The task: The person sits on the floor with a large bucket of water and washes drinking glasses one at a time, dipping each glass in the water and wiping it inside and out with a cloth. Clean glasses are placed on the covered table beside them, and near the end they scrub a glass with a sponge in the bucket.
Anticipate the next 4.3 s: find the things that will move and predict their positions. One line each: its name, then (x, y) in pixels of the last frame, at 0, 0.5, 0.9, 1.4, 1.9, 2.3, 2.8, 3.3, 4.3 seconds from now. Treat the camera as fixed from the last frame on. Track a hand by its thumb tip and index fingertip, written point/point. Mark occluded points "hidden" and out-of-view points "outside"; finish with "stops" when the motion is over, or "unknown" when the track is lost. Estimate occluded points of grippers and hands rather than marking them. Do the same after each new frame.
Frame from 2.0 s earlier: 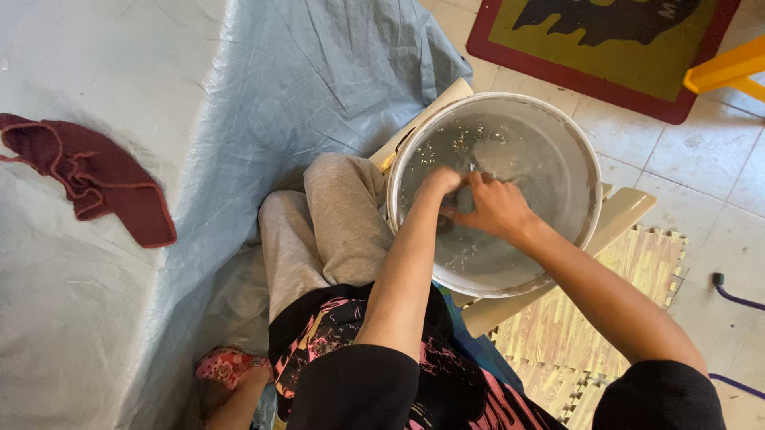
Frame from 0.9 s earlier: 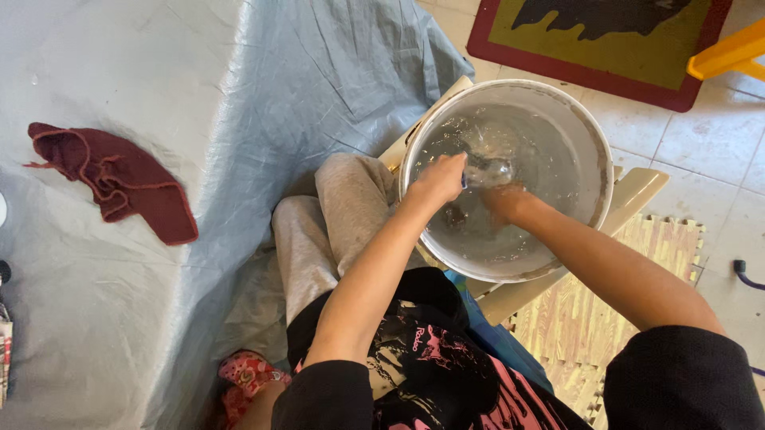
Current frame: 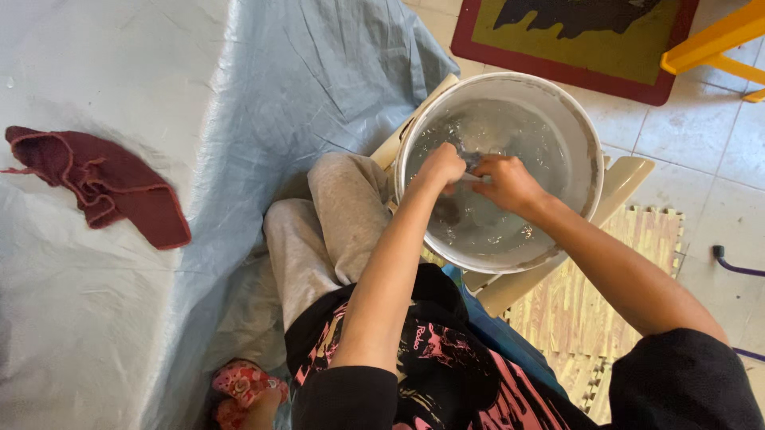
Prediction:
small whitish drinking glass: (472, 177) (480, 175) (474, 173) (482, 176) (483, 180) (484, 174) (479, 176) (482, 163) (472, 168)
left hand: (456, 166)/(454, 170) (489, 194)/(488, 163) (474, 185)/(462, 185) (492, 198)/(480, 186) (493, 201)/(474, 171) (486, 185)/(475, 155) (481, 167)/(470, 139) (457, 180)/(452, 158) (480, 188)/(470, 167)
right hand: (473, 186)/(474, 173) (479, 154)/(471, 167) (471, 159)/(465, 175) (477, 161)/(477, 166) (478, 164)/(474, 168) (472, 154)/(469, 165) (472, 149)/(456, 157) (469, 163)/(474, 160) (466, 153)/(465, 161)

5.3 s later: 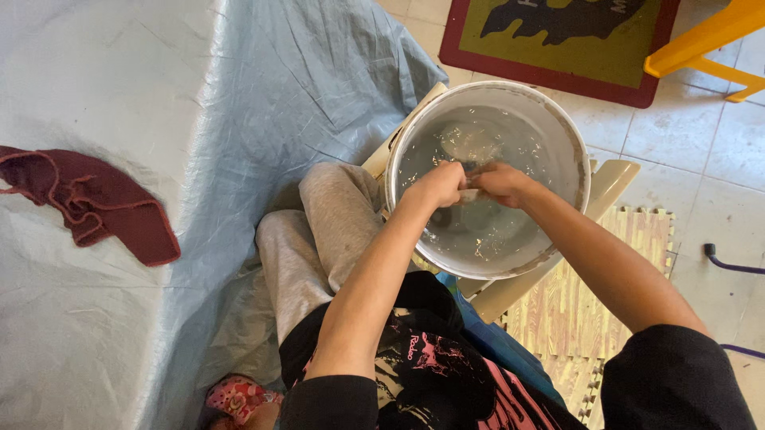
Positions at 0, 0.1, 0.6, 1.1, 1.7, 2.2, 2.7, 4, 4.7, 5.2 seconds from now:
small whitish drinking glass: (471, 192) (473, 193) (471, 181) (477, 167) (469, 166) (467, 175) (476, 161) (579, 134) (517, 172) (517, 171)
small gray-blue washing cloth: hidden hidden (464, 181) (467, 177) (465, 165) (463, 174) (461, 158) (472, 178) stops
left hand: (457, 199)/(462, 192) (453, 199)/(461, 194) (456, 191)/(455, 156) (462, 178)/(477, 157) (464, 176)/(471, 175) (466, 141)/(474, 170) (475, 149)/(469, 148) (455, 172)/(458, 166) (439, 181)/(461, 151) (443, 184)/(451, 163)
right hand: (466, 181)/(458, 179) (471, 187)/(464, 186) (476, 179)/(472, 180) (481, 174)/(473, 161) (471, 192)/(467, 175) (466, 200)/(458, 183) (473, 191)/(484, 167) (549, 143)/(549, 113) (520, 181)/(523, 150) (512, 185)/(520, 154)

